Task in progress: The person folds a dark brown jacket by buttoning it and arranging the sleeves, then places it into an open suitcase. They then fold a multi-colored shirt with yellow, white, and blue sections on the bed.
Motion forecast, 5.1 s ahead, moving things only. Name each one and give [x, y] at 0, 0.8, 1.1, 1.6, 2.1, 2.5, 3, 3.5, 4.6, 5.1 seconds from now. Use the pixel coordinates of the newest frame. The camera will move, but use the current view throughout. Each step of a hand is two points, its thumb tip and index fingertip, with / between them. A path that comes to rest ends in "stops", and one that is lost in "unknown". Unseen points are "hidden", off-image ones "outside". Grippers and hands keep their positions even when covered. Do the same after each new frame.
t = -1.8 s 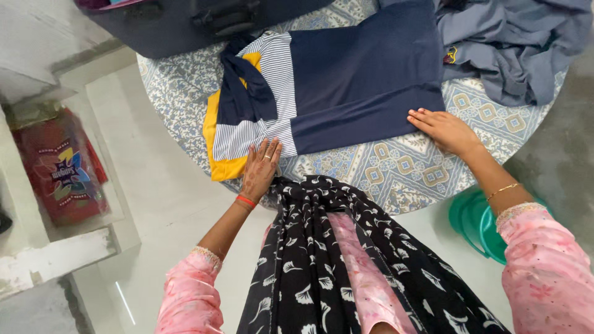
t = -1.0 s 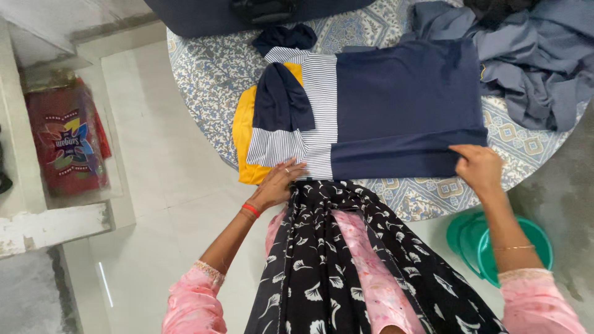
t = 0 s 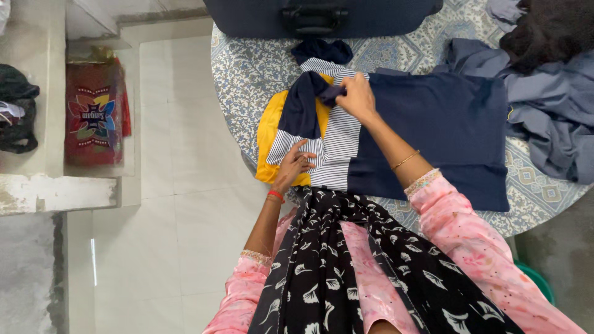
navy, yellow and white striped shirt: [394, 130] [393, 135] [396, 136] [396, 139] [397, 141] [397, 137] [398, 134] [393, 137] [392, 156] [385, 162]
left hand: [305, 156]/[306, 142] [281, 138]/[302, 144] [291, 147]/[293, 149] [293, 157]/[289, 156] [296, 162]/[287, 154] [301, 164]/[292, 159] [309, 126]/[306, 126] [358, 88]/[361, 69] [351, 150]/[356, 140] [371, 124]/[372, 118]
right hand: [340, 98]/[341, 88] [449, 148]/[442, 145] [447, 166]/[458, 153] [459, 179]/[465, 174] [464, 168]/[469, 168] [463, 172]/[472, 164] [461, 150]/[461, 144] [490, 97]/[496, 74] [501, 173]/[493, 166] [479, 140]/[483, 138]

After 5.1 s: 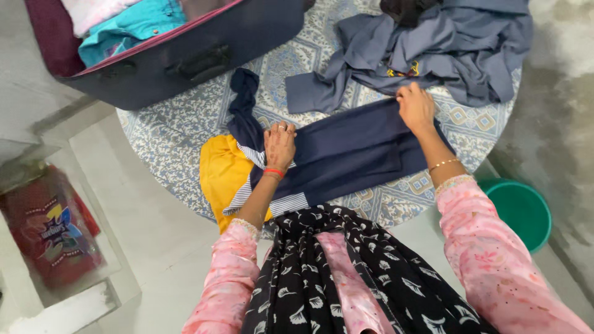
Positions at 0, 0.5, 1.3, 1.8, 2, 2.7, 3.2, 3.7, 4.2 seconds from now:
navy, yellow and white striped shirt: [327, 160] [318, 152] [312, 164] [318, 154] [311, 150] [316, 153] [314, 155] [315, 151] [316, 148]
left hand: [295, 134]/[293, 128] [220, 153]/[209, 140] [198, 154]/[192, 150] [213, 150]/[193, 140] [203, 157]/[188, 147] [255, 168]/[247, 159] [257, 171]/[251, 162] [242, 157]/[237, 143] [274, 164]/[270, 148]
right hand: [396, 99]/[398, 96] [271, 98]/[272, 96] [248, 121]/[230, 113] [296, 214]/[286, 215] [311, 192]/[312, 190] [342, 130]/[354, 129] [350, 116]/[356, 107] [411, 106]/[411, 98] [414, 124]/[409, 121]

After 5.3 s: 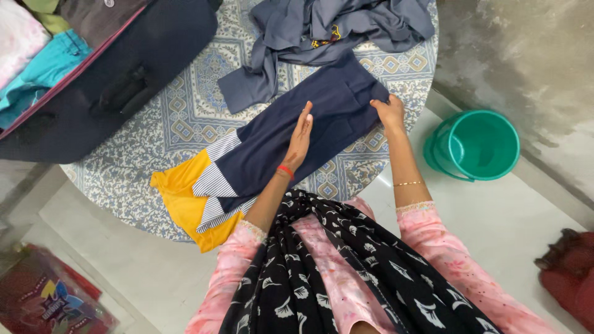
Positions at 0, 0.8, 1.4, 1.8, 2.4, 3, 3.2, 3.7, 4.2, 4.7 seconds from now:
navy, yellow and white striped shirt: [277, 148] [252, 163] [242, 167] [241, 170] [249, 161] [273, 144] [278, 134] [238, 155] [236, 164] [234, 162]
left hand: [309, 117]/[309, 104] [280, 131]/[304, 122] [240, 152]/[249, 139] [255, 145]/[255, 126] [305, 105]/[312, 102] [314, 72]/[321, 64] [302, 59]/[308, 51] [206, 158]/[197, 149] [205, 186]/[197, 174] [228, 178]/[211, 168]
right hand: [373, 100]/[379, 96] [301, 163]/[293, 151] [293, 145]/[289, 131] [306, 130]/[312, 121] [312, 136]/[318, 122] [336, 107]/[341, 93] [329, 96]/[336, 78] [236, 198]/[214, 182] [238, 194]/[228, 185] [252, 151]/[254, 138]

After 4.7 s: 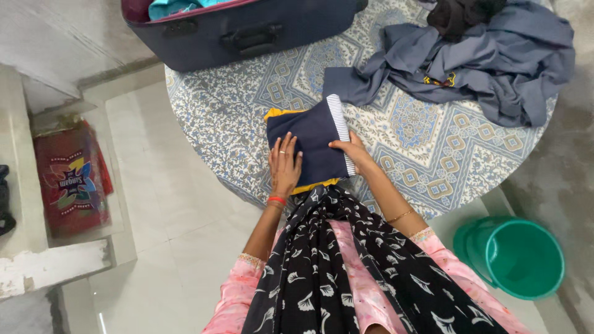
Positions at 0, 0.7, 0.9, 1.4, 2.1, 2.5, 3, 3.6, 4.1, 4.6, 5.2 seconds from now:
navy, yellow and white striped shirt: [311, 144] [296, 99] [304, 138] [304, 141] [305, 141] [309, 146] stops
left hand: [299, 153]/[293, 137] [245, 145]/[260, 135] [255, 159]/[260, 155] [268, 140]/[250, 126] [261, 109]/[260, 107] [258, 111]/[246, 106] [271, 125]/[266, 129] [289, 130]/[273, 115] [315, 144]/[307, 126] [326, 118]/[315, 111] [314, 102]/[308, 91]
right hand: [332, 144]/[336, 135] [321, 140]/[300, 127] [329, 168]/[307, 156] [329, 134]/[325, 126] [320, 94]/[324, 93] [336, 96]/[343, 91] [335, 100]/[340, 99] [328, 110]/[332, 93] [312, 129]/[316, 108] [320, 156]/[330, 135] [321, 159]/[329, 138]

